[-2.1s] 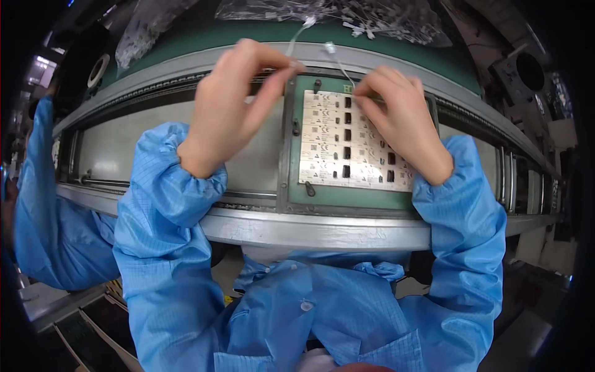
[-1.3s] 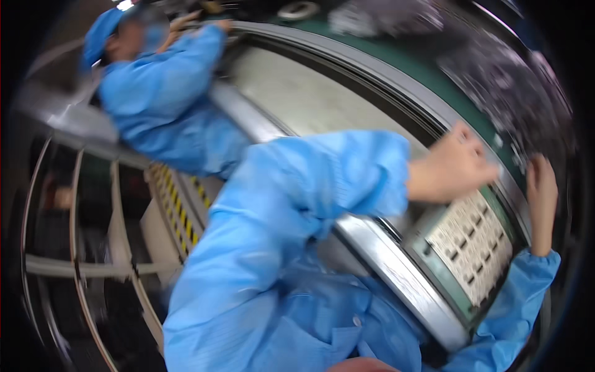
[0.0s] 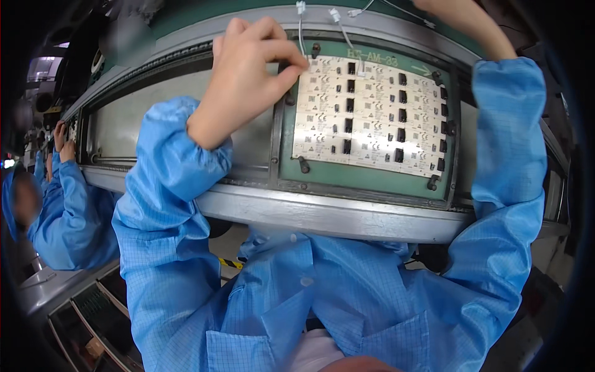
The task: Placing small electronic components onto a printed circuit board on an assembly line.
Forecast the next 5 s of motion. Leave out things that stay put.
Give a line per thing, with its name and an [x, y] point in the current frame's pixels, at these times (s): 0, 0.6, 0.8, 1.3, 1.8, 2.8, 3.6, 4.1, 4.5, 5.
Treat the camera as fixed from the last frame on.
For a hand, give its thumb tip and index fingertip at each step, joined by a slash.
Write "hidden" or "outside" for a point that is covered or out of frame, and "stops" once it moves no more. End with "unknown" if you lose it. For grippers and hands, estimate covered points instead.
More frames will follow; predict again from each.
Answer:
grey wire with white connectors: [301, 35] [312, 47] stops
grey wire with white connectors: hidden outside [431, 7] [425, 66] [419, 64] [413, 63] stops
grey wire with white connectors: hidden hidden hidden hidden hidden [300, 59] [302, 58] [310, 57] [317, 61] [307, 71]
grey wire with white connectors: hidden hidden hidden hidden hidden hidden hidden [460, 58] [477, 70] [379, 57]
left hand: [293, 72]/[299, 66] outside outside outside [379, 3]/[381, 1] [289, 98]/[288, 90] [300, 87]/[298, 83] [296, 86]/[302, 82] [293, 103]/[301, 95] outside
right hand: [417, 1]/outside outside [455, 15]/[454, 14] [444, 84]/[438, 73] [419, 98]/[417, 91] outside outside [490, 52]/[484, 43] [493, 88]/[488, 75] [381, 85]/[385, 76]

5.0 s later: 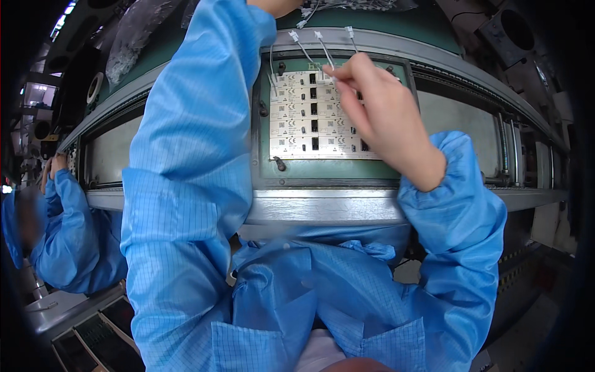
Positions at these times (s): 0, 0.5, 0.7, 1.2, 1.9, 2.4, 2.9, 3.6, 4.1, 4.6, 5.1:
grey wire with white connectors: [327, 55] [320, 69] [323, 65] [325, 70] stops
grey wire with white connectors: hidden hidden hidden [254, 37] [271, 87] [273, 78] [274, 86] stops
grey wire with white connectors: hidden hidden hidden hidden hidden hidden [349, 56] [325, 82] stops
grey wire with white connectors: hidden hidden hidden hidden hidden hidden hidden hidden hidden [261, 80] [280, 101]
left hand: outside outside outside [247, 68]/[239, 52] [271, 120]/[275, 112] [265, 114]/[272, 107] outside outside [268, 4]/[271, 11] [270, 115]/[266, 114] [280, 137]/[281, 131]
right hand: [340, 83]/[342, 74] [340, 97]/[339, 91] [345, 99]/[340, 92] outside outside [387, 6]/[385, 5] [369, 82]/[369, 70] [342, 113]/[343, 109] [350, 113]/[346, 107] outside outside

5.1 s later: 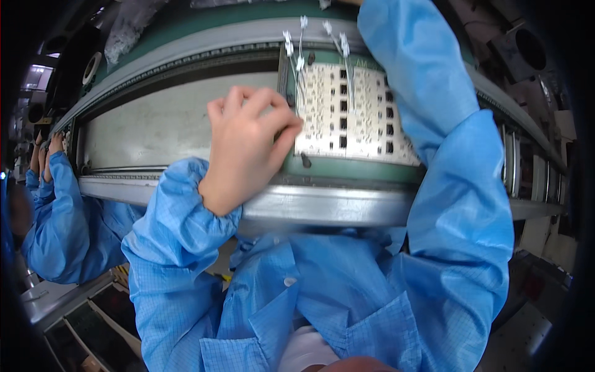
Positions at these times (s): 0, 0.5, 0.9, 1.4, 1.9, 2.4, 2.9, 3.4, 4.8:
grey wire with white connectors: hidden hidden hidden [420, 55] [401, 69] [388, 68] stops
grey wire with white connectors: hidden hidden hidden hidden hidden hidden [295, 15] [259, 78] [303, 106]
left hand: [293, 129]/[295, 122] [289, 127]/[289, 122] [286, 122]/[287, 118] [279, 143]/[287, 132] outside outside [253, 21]/[270, 12] [245, 111]/[255, 98] [278, 149]/[293, 142]
right hand: outside outside outside [448, 81]/[442, 71] [417, 105]/[416, 92] [397, 99]/[397, 93] [405, 96]/[400, 85] outside [405, 50]/[382, 38]

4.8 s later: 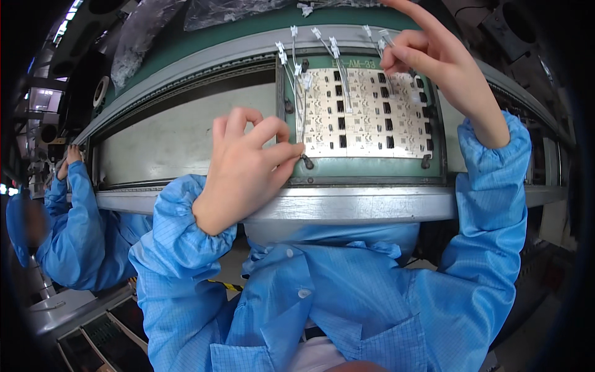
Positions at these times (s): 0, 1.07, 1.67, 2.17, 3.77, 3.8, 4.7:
grey wire with white connectors: [304, 115] [291, 97] [286, 93] [292, 105] hidden hidden [313, 137]
grey wire with white connectors: [392, 46] hidden [344, 118] [348, 127] [359, 110] [365, 111] [363, 126]
left hand: [282, 159]/[296, 151] [278, 134]/[285, 125] [273, 128]/[278, 118] [275, 136]/[282, 126] [293, 116]/[282, 115] [296, 116]/[285, 115] [303, 147]/[312, 139]
right hand: [399, 49]/[375, 39] [372, 97]/[367, 93] [363, 126]/[351, 115] [366, 132]/[355, 123] [398, 134]/[393, 131] [398, 134]/[393, 131] [374, 129]/[372, 126]

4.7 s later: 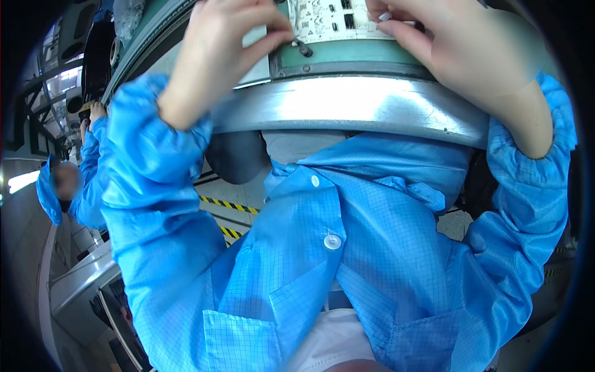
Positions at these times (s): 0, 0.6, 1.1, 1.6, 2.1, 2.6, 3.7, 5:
grey wire with white connectors: [295, 19] [286, 1] outside stops
grey wire with white connectors: [385, 16] hidden outside outside outside outside outside hidden
left hand: [294, 39]/[305, 27] [270, 45]/[282, 26] unknown

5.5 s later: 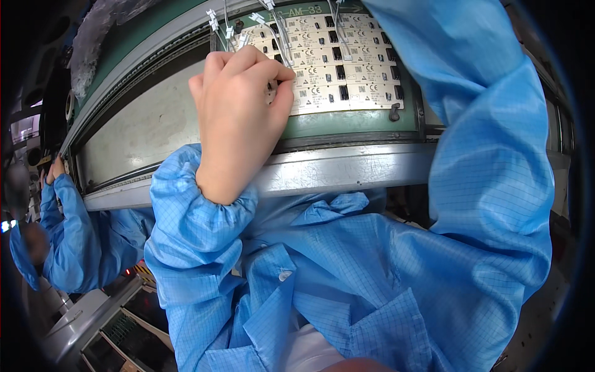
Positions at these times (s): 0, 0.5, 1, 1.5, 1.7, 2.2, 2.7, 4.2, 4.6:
grey wire with white connectors: [277, 39] [285, 35] [289, 44] [289, 44] [289, 44] hidden hidden hidden hidden
grey wire with white connectors: hidden hidden [379, 7] [354, 49] [346, 44] [351, 51] stops
grey wire with white connectors: hidden hidden hidden hidden hidden [290, 20] [306, 62] [293, 66] [296, 66]
left hand: [283, 83]/[284, 81] [292, 81]/[293, 77] [308, 103]/[304, 88] outside outside [283, 32]/[281, 24] [315, 112]/[317, 109] [289, 100]/[294, 95] [293, 98]/[296, 93]

